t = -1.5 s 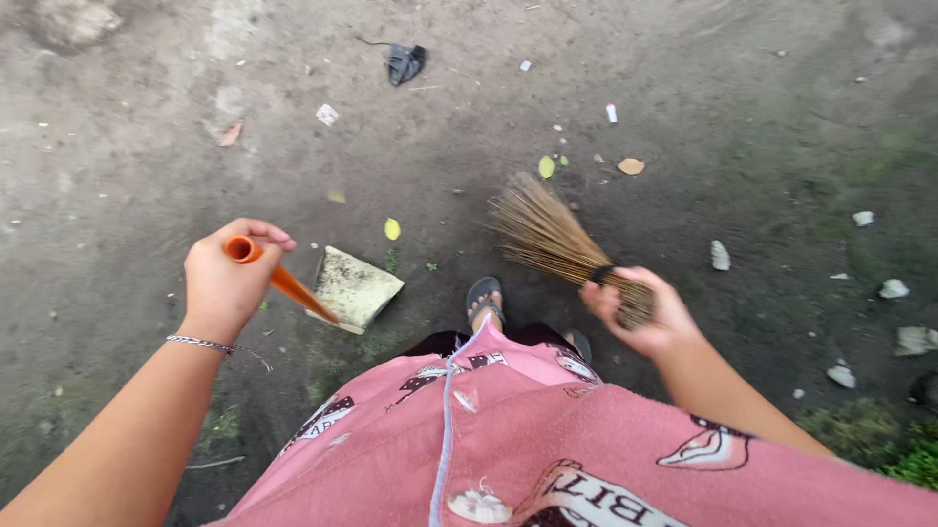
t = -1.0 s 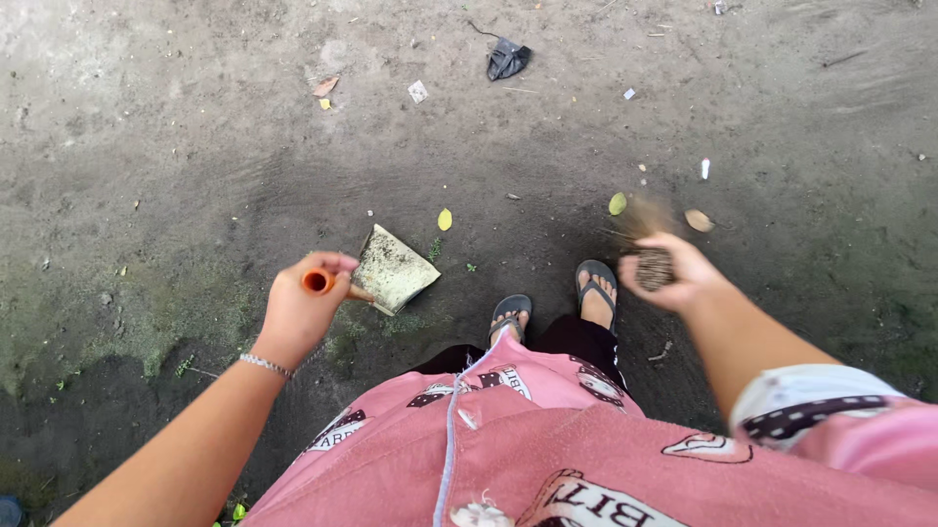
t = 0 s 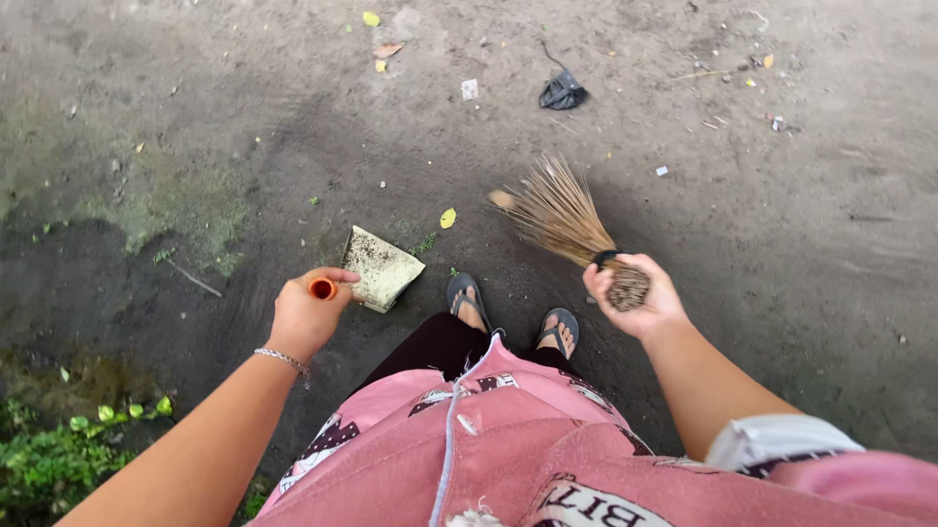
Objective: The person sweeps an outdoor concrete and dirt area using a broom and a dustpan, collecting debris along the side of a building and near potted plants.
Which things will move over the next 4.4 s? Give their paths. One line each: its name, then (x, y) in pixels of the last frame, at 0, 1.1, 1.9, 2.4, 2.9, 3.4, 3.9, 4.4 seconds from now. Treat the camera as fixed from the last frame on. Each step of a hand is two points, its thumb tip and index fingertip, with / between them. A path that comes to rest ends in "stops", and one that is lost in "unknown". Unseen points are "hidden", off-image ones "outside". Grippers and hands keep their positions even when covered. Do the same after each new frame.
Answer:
stick broom: (576, 234) (360, 157) (389, 89) (378, 82) (419, 21) outside (642, 41) outside
dustpan with orange handle: (377, 271) (249, 265) (281, 164) (298, 122) (301, 109) outside outside outside
black face mask: (561, 92) (561, 92) (561, 92) (561, 92) (561, 92) (561, 92) (561, 92) outside
oval brown leaf: (501, 198) outside stops
left hand: (346, 291)/(354, 282) (232, 308)/(239, 304) (300, 182)/(307, 172) (327, 145)/(330, 137) (289, 143)/(281, 129) (257, 18)/(250, 5) outside outside
right hand: (625, 256)/(597, 262) (382, 116)/(364, 136) (389, 63)/(399, 71) (388, 46)/(397, 65) outside/(443, 6) outside (649, 8)/(640, 21) outside

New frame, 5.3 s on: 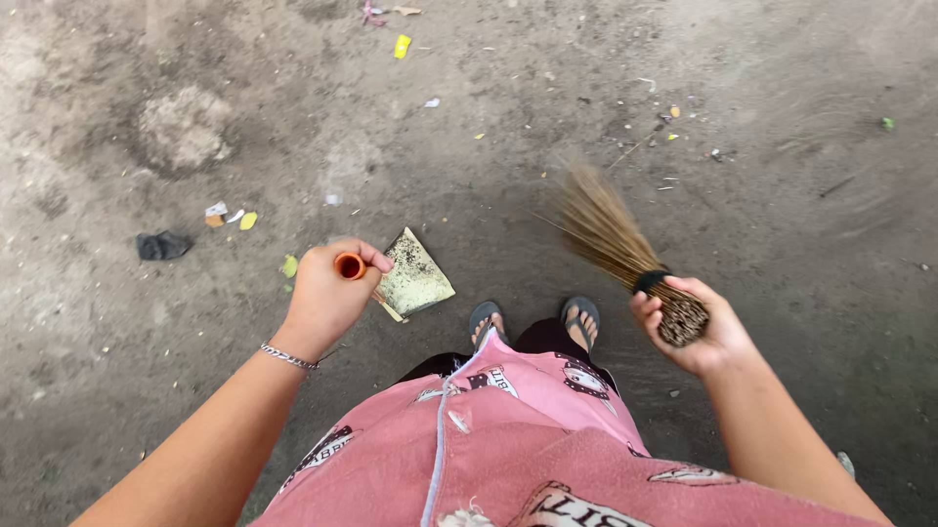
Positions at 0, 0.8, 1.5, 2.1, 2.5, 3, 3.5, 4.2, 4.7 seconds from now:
stick broom: (624, 252) (780, 144) (682, 61) (602, 54) (609, 27) (498, 28) outside outside outside
dustpan with orange handle: (409, 278) (572, 123) (569, 68) (473, 46) (447, 50) (433, 45) outside outside outside
left hand: (376, 271)/(384, 271) (500, 95)/(504, 94) (506, 33)/(508, 36) (432, 46)/(436, 48) (412, 52)/(418, 49) (399, 39)/(410, 30) outside outside outside
right hand: (674, 281)/(648, 283) (821, 163)/(796, 172) (765, 57)/(728, 83) (593, 66)/(587, 87) (626, 39)/(621, 44) (541, 16)/(529, 44) outside outside outside

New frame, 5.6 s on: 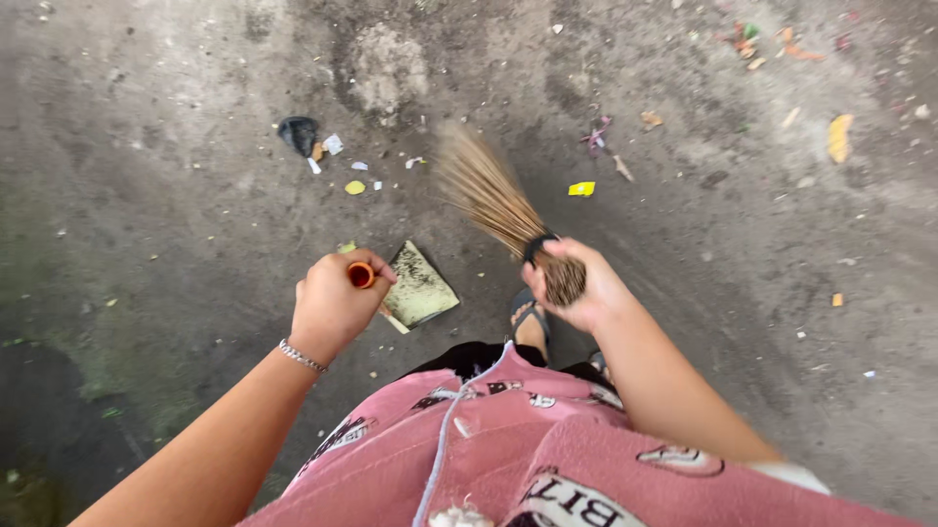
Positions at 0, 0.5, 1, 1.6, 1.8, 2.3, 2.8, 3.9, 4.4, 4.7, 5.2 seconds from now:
stick broom: (507, 217) (580, 193) (701, 241) (868, 316) outside outside (853, 142) outside outside outside outside
dustpan with orange handle: (415, 288) (403, 250) (429, 233) (670, 218) (812, 193) (912, 82) (776, 1) outside outside outside outside
long yellow dry leaf: (838, 138) (838, 138) (838, 138) (838, 138) (838, 138) (838, 138) (838, 138) (838, 138) (640, 12) outside outside
left hand: (386, 281)/(390, 282) (380, 268)/(384, 268) (389, 229)/(396, 232) (614, 150)/(624, 153) (748, 99)/(756, 105) outside outside outside outside outside outside
right hand: (556, 244)/(545, 249) (558, 183)/(559, 190) (700, 247)/(695, 252) (924, 370)/(880, 364) outside outside (844, 133)/(829, 148) outside outside outside outside

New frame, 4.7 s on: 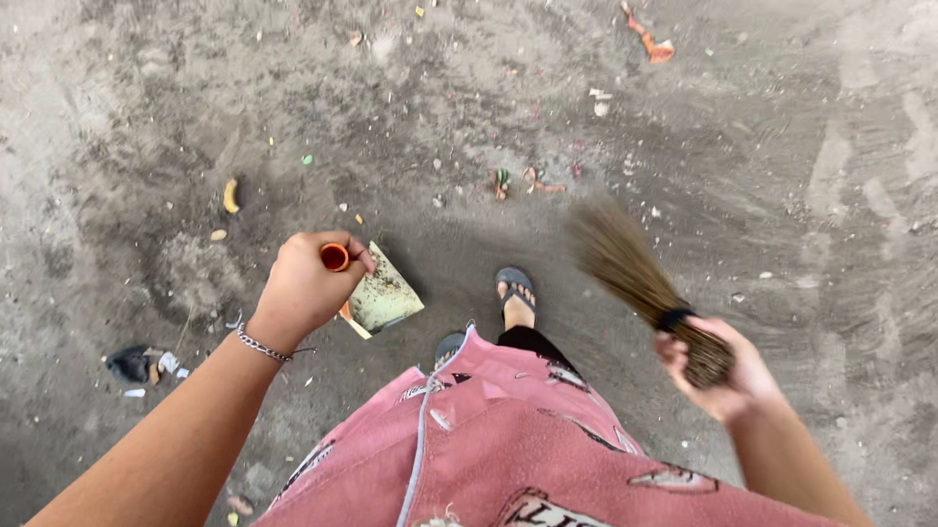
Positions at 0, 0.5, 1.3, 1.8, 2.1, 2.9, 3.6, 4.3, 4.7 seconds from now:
stick broom: (648, 290) (548, 219) (383, 181) (574, 134) (605, 123) (609, 40) outside outside (237, 6)
dustpan with orange handle: (380, 296) (400, 242) (247, 238) (242, 162) (266, 121) (357, 15) (297, 22) (201, 1) (180, 25)
long yellow dry leaf: (230, 195) (203, 185) stops
left hand: (364, 265)/(369, 268) (382, 225)/(388, 226) (237, 201)/(244, 204) (227, 145)/(232, 149) (238, 105)/(240, 106) outside outside outside (154, 27)/(159, 29)
right hand: (698, 321)/(670, 318) (548, 226)/(547, 235) (381, 191)/(386, 202) (598, 136)/(587, 155) (601, 106)/(600, 120) (591, 30)/(592, 43) outside outside outside/(267, 7)

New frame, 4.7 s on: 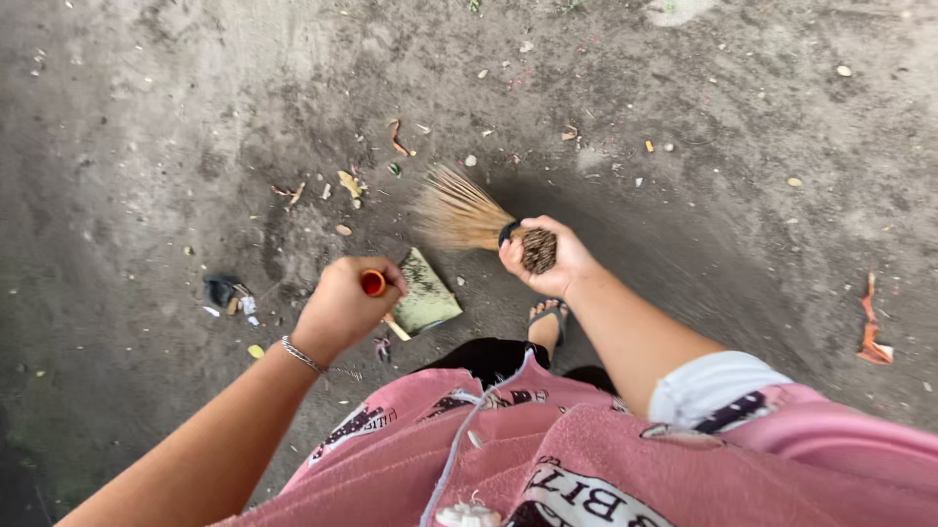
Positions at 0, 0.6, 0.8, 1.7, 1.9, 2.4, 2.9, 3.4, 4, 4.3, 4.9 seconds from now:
stick broom: (481, 222) (852, 338) outside outside outside outside (803, 43) (742, 66) outside outside outside
dustpan with orange handle: (419, 296) (577, 305) (770, 312) (879, 230) (876, 185) (828, 116) (800, 91) (771, 107) outside outside outside
orange wrapper strip: (871, 329) (871, 329) (871, 329) (871, 329) (871, 329) (871, 329) outside (571, 99) stops
left hand: (395, 292)/(398, 291) (488, 220)/(503, 215) (671, 236)/(687, 237) (863, 181)/(876, 180) (862, 158)/(874, 159) (801, 77)/(802, 73) (766, 78)/(772, 73) (727, 104)/(728, 102) outside outside outside
right hand: (525, 218)/(508, 236) (891, 325)/(863, 317) outside outside outside outside (875, 61)/(834, 87) (801, 68)/(772, 91) outside outside outside

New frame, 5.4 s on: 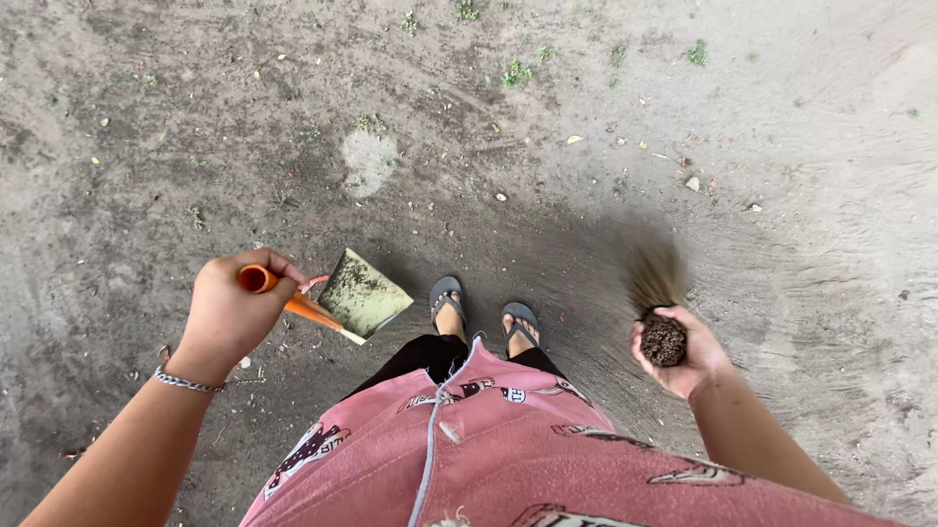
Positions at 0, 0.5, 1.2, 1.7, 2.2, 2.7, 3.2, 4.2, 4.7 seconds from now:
stick broom: (655, 296) (388, 250) (480, 223) (453, 194) (582, 262) (703, 275) (784, 283) (659, 94) (672, 80)
dustpan with orange handle: (356, 297) (268, 296) (256, 260) (265, 239) (350, 205) (461, 180) (493, 139) (415, 98) (412, 83)
left hand: (295, 281)/(298, 280) (197, 277)/(204, 278) (195, 251)/(202, 252) (194, 199)/(201, 201) (293, 153)/(300, 154) (393, 142)/(400, 145) (440, 116)/(441, 121) outside outside
right hand: (660, 312)/(651, 315) (419, 258)/(410, 272) (469, 206)/(470, 217) (476, 185)/(461, 203) (617, 262)/(592, 263) (733, 275)/(709, 276) (822, 281)/(794, 280) (706, 47)/(684, 38) (724, 34)/(694, 28)

